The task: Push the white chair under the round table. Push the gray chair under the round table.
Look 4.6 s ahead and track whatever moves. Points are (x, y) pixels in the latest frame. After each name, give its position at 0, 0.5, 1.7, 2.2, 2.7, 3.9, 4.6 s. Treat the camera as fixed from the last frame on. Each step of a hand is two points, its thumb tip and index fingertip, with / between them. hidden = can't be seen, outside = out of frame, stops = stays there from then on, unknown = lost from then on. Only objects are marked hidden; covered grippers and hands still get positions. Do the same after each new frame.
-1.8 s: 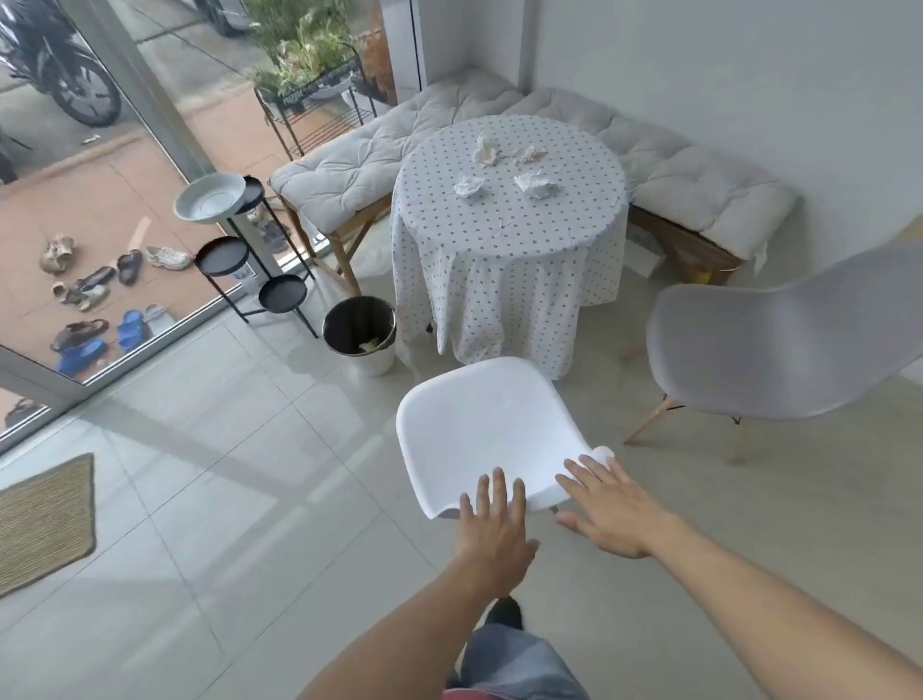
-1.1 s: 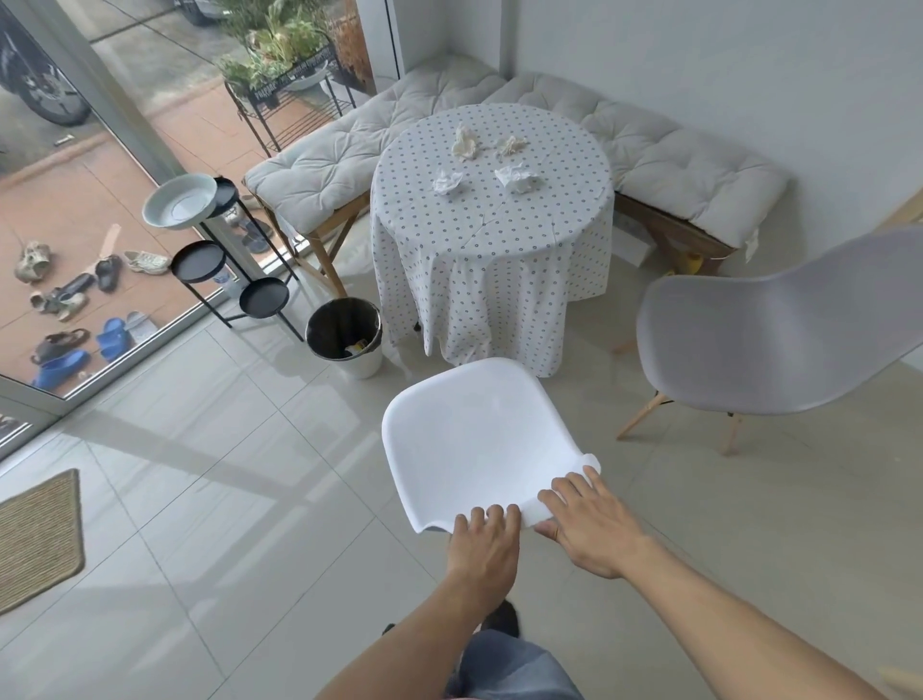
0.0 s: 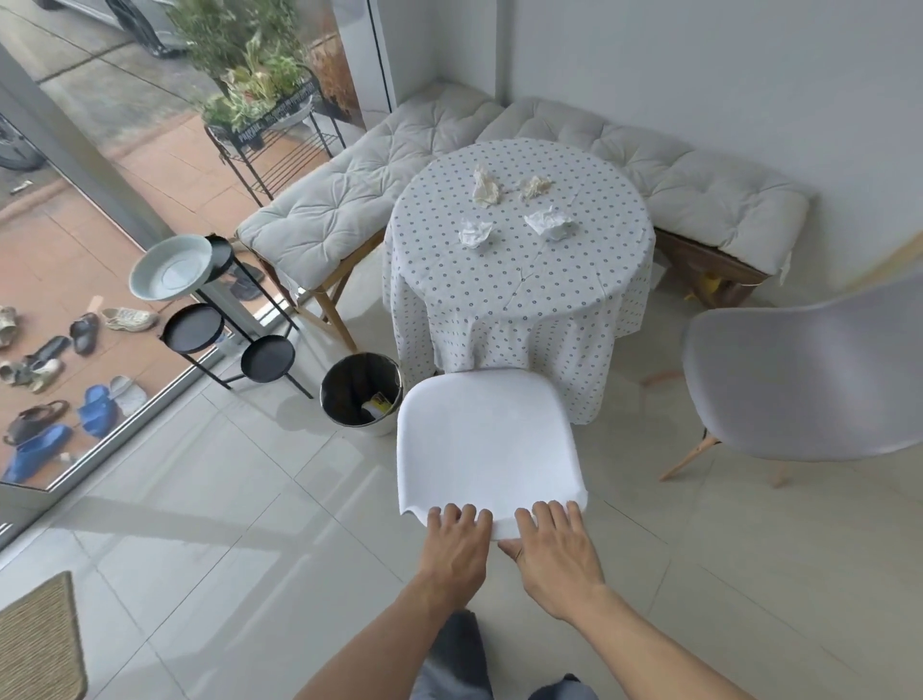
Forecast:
white plastic chair: (489, 447) (466, 392) (469, 355) (478, 370) stops
left hand: (459, 549)/(473, 535) (421, 456)/(435, 450) (415, 357)/(431, 352) (443, 369)/(441, 340) (546, 386)/(536, 342) outside outside
right hand: (508, 538)/(530, 528) (462, 456)/(479, 449) (446, 362)/(460, 361) (472, 369)/(495, 356) (593, 394)/(619, 375) outside outside

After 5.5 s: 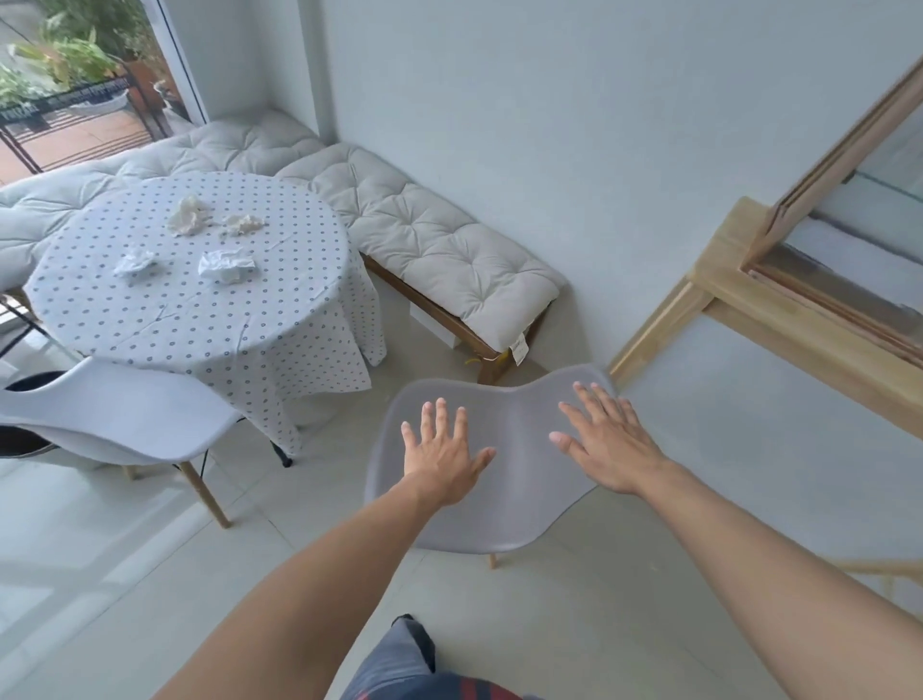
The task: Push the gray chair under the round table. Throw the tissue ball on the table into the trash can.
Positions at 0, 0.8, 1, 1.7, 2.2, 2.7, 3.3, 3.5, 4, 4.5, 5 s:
gray plastic chair: (498, 462) (498, 462) (498, 462) (482, 458) (443, 444) (394, 412) (375, 380) (374, 378) (382, 381) (407, 391) (407, 391)
left hand: (488, 445)/(458, 407) (575, 451)/(523, 454) (612, 441)/(557, 449) (623, 432)/(596, 454) (566, 430)/(542, 445) (474, 412)/(454, 425) (443, 356)/(425, 366) (446, 340)/(430, 353) (447, 325)/(429, 342) (313, 329)/(292, 324) (174, 309)/(149, 305)
right hand: (558, 431)/(564, 401) (582, 414)/(561, 400) (592, 413)/(572, 407) (596, 411)/(594, 414) (549, 409)/(549, 414) (483, 395)/(480, 390) (454, 340)/(451, 338) (456, 325)/(451, 325) (456, 310)/(453, 308) (356, 307)/(361, 296) (244, 288)/(251, 277)

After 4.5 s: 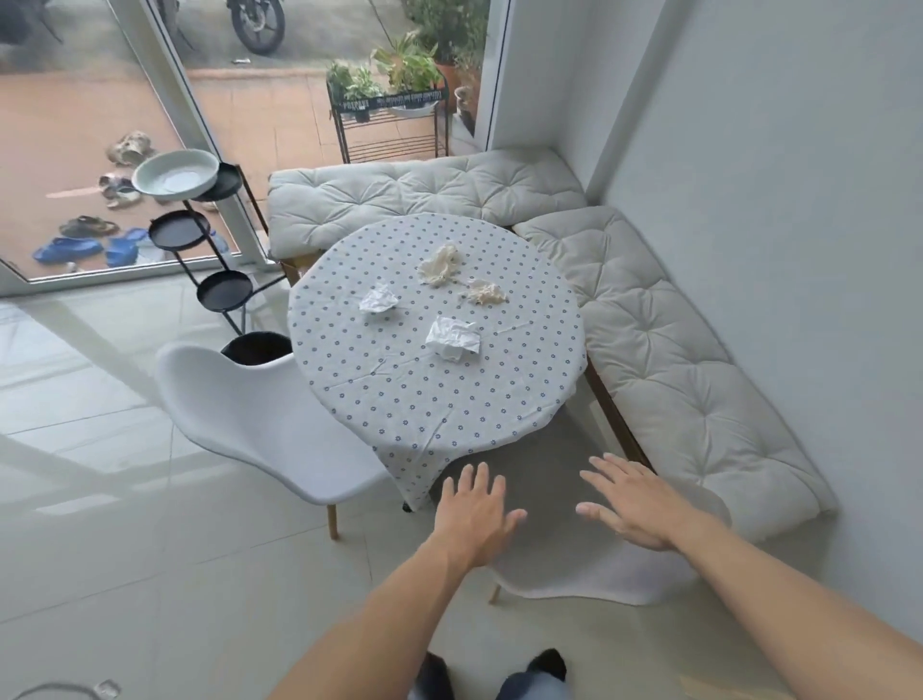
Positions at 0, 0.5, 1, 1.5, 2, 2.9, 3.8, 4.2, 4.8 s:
small white tissue ball: (379, 300) (379, 300) (379, 300) (389, 299) (398, 287) hidden hidden hidden hidden
large white tissue ball: (453, 336) (453, 336) (453, 336) (439, 338) (469, 293) (458, 305) (281, 272) (243, 308) (253, 366)
large cream tissue ball: (438, 264) (438, 264) (438, 264) (438, 264) (438, 264) (437, 270) (220, 257) (197, 309) (239, 354)
small cream tissue ball: (485, 293) (485, 293) (485, 293) (485, 293) (482, 286) (465, 300) hidden hidden hidden
left hand: (519, 505)/(495, 471) (394, 417)/(374, 390) (374, 330)/(362, 313) (380, 307)/(389, 293) (382, 285)/(393, 288) (417, 271)/(422, 273) (198, 266)/(204, 267) (178, 321)/(186, 319) (232, 369)/(238, 362)
right hand: (581, 504)/(584, 468) (468, 416)/(477, 391) (438, 348)/(438, 324) (449, 353)/(443, 332) (483, 300)/(476, 286) (470, 308)/(463, 298) (302, 271)/(288, 269) (257, 301)/(248, 301) (257, 363)/(256, 348)

